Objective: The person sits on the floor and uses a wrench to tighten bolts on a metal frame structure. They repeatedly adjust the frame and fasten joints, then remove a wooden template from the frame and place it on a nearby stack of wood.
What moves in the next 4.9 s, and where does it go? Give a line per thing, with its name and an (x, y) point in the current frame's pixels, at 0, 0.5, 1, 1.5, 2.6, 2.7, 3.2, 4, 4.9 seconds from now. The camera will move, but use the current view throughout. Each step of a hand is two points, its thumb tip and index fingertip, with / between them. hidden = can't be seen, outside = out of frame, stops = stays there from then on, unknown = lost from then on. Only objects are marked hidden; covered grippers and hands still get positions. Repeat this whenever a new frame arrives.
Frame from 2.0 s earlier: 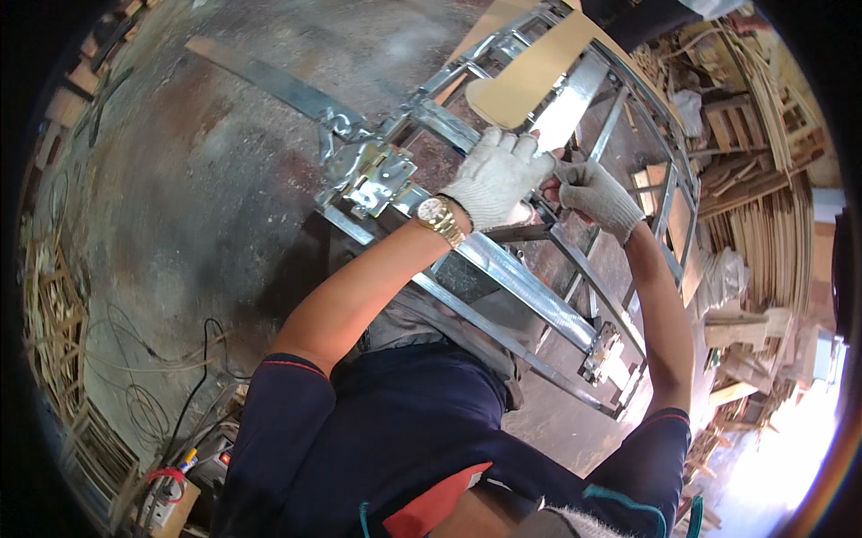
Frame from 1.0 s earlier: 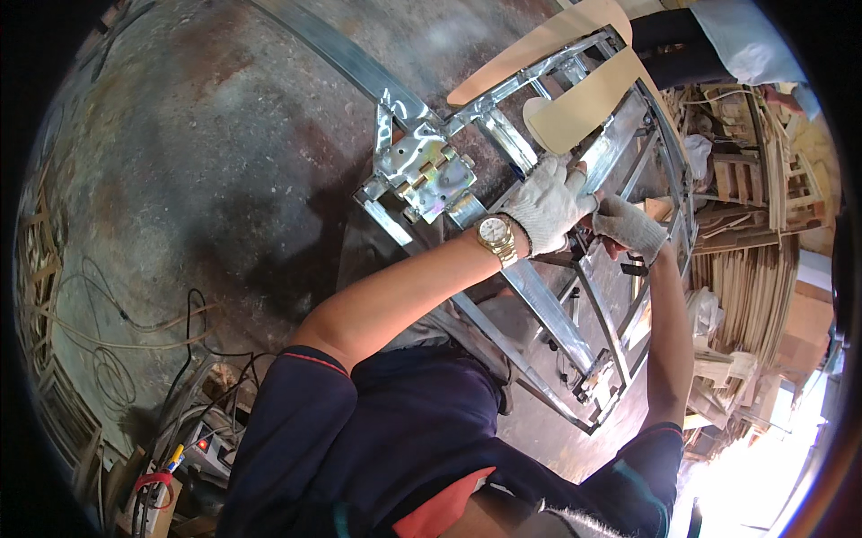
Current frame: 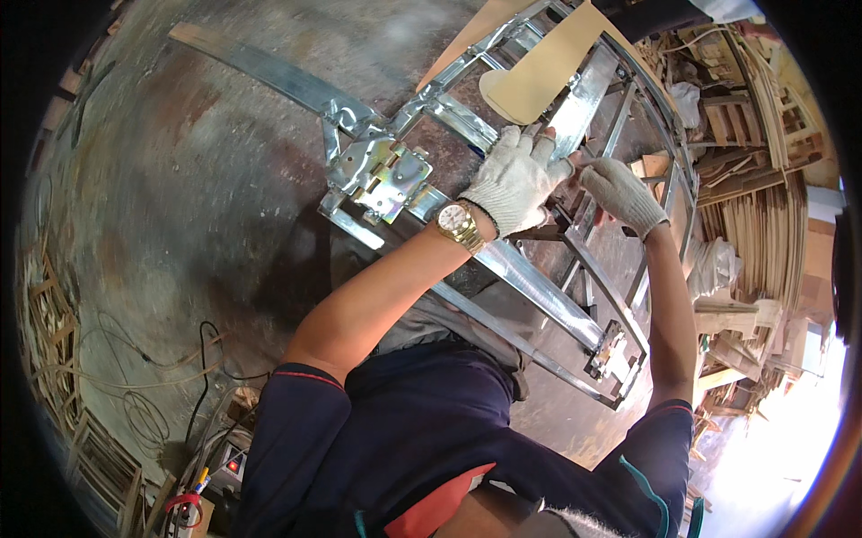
left hand: (544, 211)/(574, 154) (537, 209)/(573, 148) (532, 209)/(573, 148) (529, 208)/(572, 148) (527, 211)/(567, 145) (527, 210)/(567, 144) (528, 207)/(575, 146) (507, 190)/(562, 148) (494, 192)/(553, 137)
right hand: (582, 179)/(576, 189) (568, 178)/(566, 191) (560, 184)/(554, 195) (558, 184)/(556, 186) (552, 203)/(547, 200) (551, 202)/(547, 200) (552, 192)/(554, 194) (526, 358)/(524, 355) (522, 264)/(525, 257)

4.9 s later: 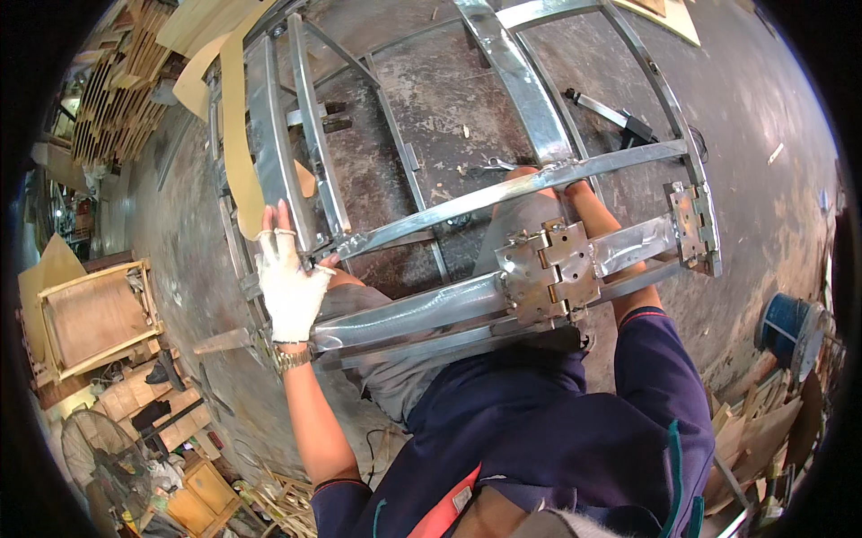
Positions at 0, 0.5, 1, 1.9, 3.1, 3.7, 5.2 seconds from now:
steel combination wrench: hidden hidden (624, 286) (412, 128) (446, 127) (366, 112) (436, 130)
left hand: (332, 255)/(281, 199) (343, 255)/(281, 199) (362, 237)/(285, 185) stops
right hand: (536, 163)/(535, 153) (577, 192)/(580, 186) (628, 294)/(639, 295) (249, 214)/(293, 209) (270, 225)/(317, 217) (231, 171)/(273, 167) (292, 212)/(333, 207)

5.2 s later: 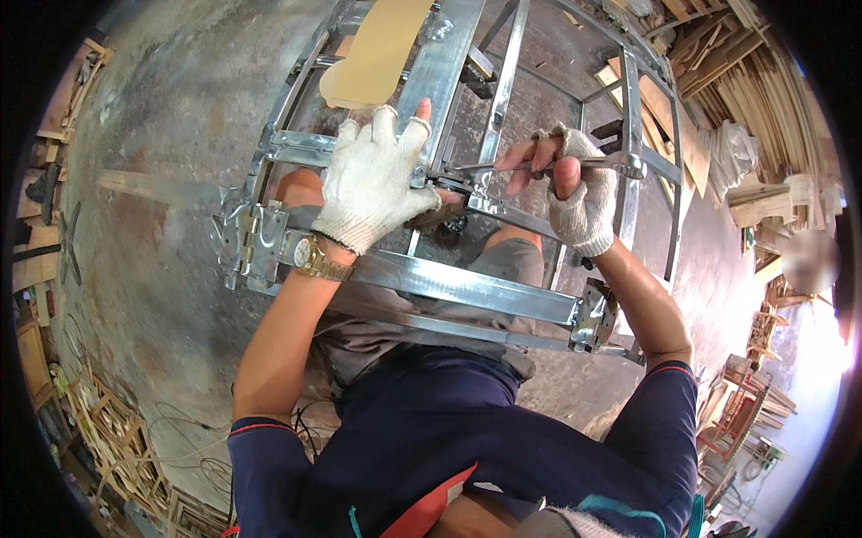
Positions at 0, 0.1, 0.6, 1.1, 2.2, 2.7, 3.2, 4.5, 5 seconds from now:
steel combination wrench: (545, 165) (544, 168) (542, 178) (541, 167) (519, 83) (599, 332) (329, 227) (328, 250) (330, 243)
left hand: (438, 195)/(421, 102) (437, 195)/(419, 103) (437, 203)/(420, 106) (420, 217)/(422, 109) (433, 208)/(415, 106) (506, 318)/(511, 183) (327, 259)/(373, 260) (282, 220)/(338, 202) (280, 208)/(353, 211)
right hand: (567, 163)/(527, 171) (567, 170)/(525, 173) (578, 173)/(524, 190) (572, 129)/(517, 181) (468, 25)/(491, 55) (668, 260)/(606, 310) (476, 373)/(472, 360) (454, 211)/(457, 209) (484, 408)/(498, 402)

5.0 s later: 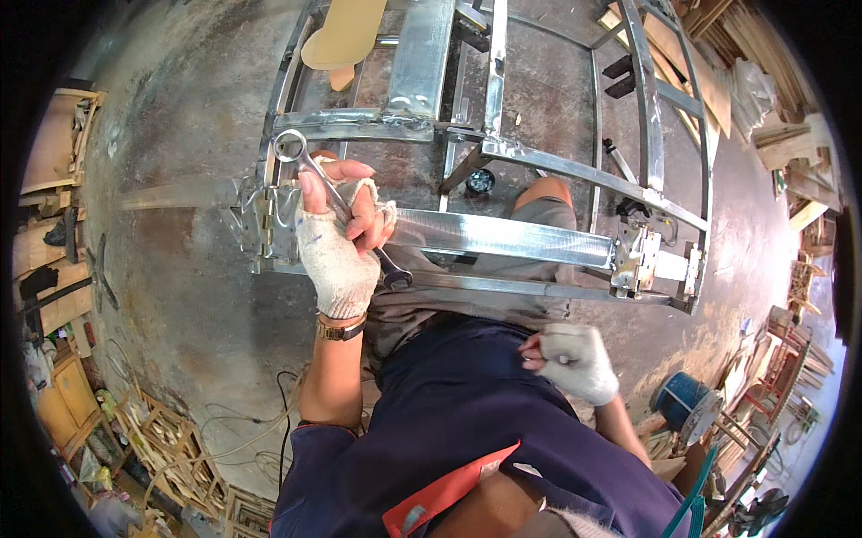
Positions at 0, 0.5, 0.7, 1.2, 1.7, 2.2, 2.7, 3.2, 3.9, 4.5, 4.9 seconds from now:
steel combination wrench: (342, 208) (345, 203) (348, 203) (345, 203) (347, 204) (347, 203) (347, 203) (347, 205) (344, 204) (323, 208) (414, 27)
left hand: (287, 182)/(361, 173) (303, 169)/(375, 169) (306, 170)/(377, 170) (305, 173)/(376, 172) (305, 173)/(377, 172) (306, 173)/(376, 174) (306, 172)/(378, 171) (305, 174)/(376, 171) (301, 178)/(372, 171) (265, 176)/(305, 158) outside/(416, 6)
right hand: (528, 367)/(542, 360) (468, 94)/(470, 97) (460, 106)/(470, 108) (468, 104)/(465, 106) (476, 107)/(470, 108) (473, 108)/(477, 113) (463, 102)/(477, 109) (468, 86)/(487, 88) (470, 108)/(466, 108) (489, 119)/(507, 105) (564, 438)/(546, 426)

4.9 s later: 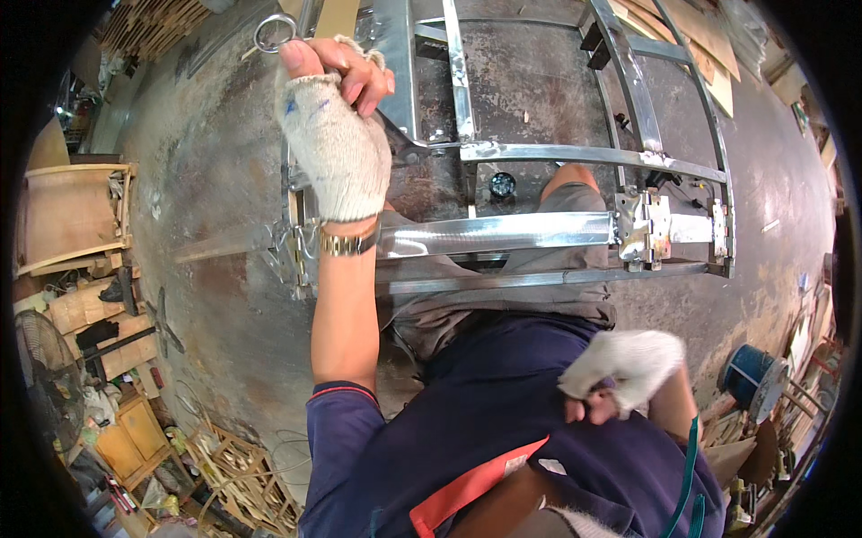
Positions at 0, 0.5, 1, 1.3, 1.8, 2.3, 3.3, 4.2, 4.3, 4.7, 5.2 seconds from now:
steel combination wrench: (343, 83) (398, 84) (362, 115) (362, 121) (358, 124) (367, 115) (332, 117) (350, 107) (349, 108) (345, 80) hidden
steel combination wrench: hidden hidden hidden hidden hidden hidden (372, 2) (449, 68) (454, 76) (440, 62) (450, 115)
left hand: (276, 51)/(342, 64) (328, 42)/(386, 75) (268, 104)/(325, 99) (265, 112)/(325, 115) (264, 113)/(317, 120) (266, 115)/(311, 94) (269, 132)/(340, 143) (249, 145)/(324, 122) (248, 145)/(322, 124) (277, 105)/(315, 108) (308, 189)/(364, 162)
right hand: (591, 427)/(574, 416) (613, 214)/(607, 213) (567, 148)/(572, 154) (566, 162)/(572, 166) (577, 182)/(584, 184) (610, 279)/(617, 274) (509, 17)/(517, 62) (498, 118)/(506, 133) (483, 125)/(497, 134) (447, 112)/(464, 109) (384, 104)/(395, 98)

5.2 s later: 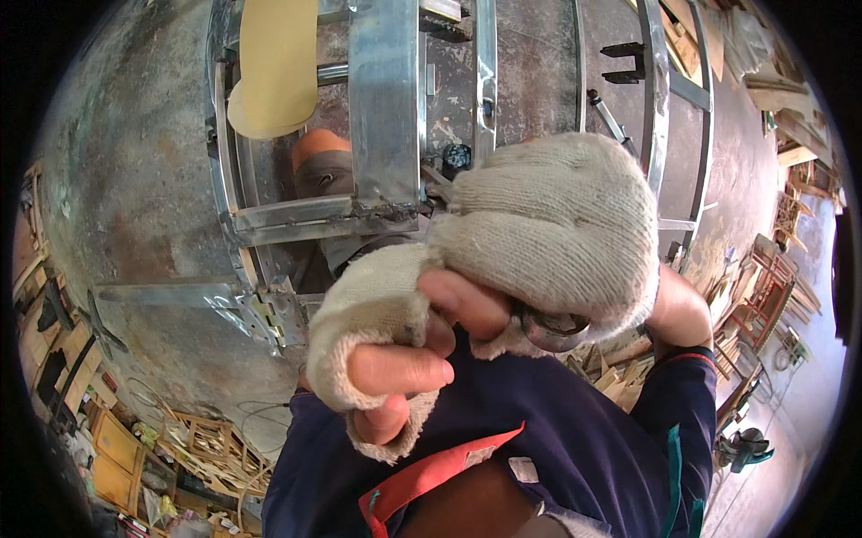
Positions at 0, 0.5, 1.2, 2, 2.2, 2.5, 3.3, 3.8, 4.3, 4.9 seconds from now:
steel combination wrench: hidden hidden hidden hidden hidden hidden (430, 260) (526, 239) (489, 272) (490, 261)
steel combination wrench: (539, 317) (484, 289) hidden hidden hidden hidden (684, 378) (647, 357) (634, 353) (617, 344)
left hand: (373, 410)/(432, 367) (372, 411)/(426, 362) (457, 431)/(476, 393) (455, 399)/(472, 356) (447, 389)/(462, 346) (448, 385)/(453, 339) (270, 163)/(336, 272) (518, 103)/(501, 182) (585, 119)/(478, 224) (476, 183)/(441, 217)
right hand: (442, 261)/(449, 233) (391, 314)/(344, 245) (397, 370)/(342, 328) (318, 331)/(299, 294) (320, 312)/(312, 282) (272, 270)/(291, 247) (772, 352)/(735, 358) (719, 299)/(699, 330) (686, 298)/(668, 325) (668, 296)/(650, 315)

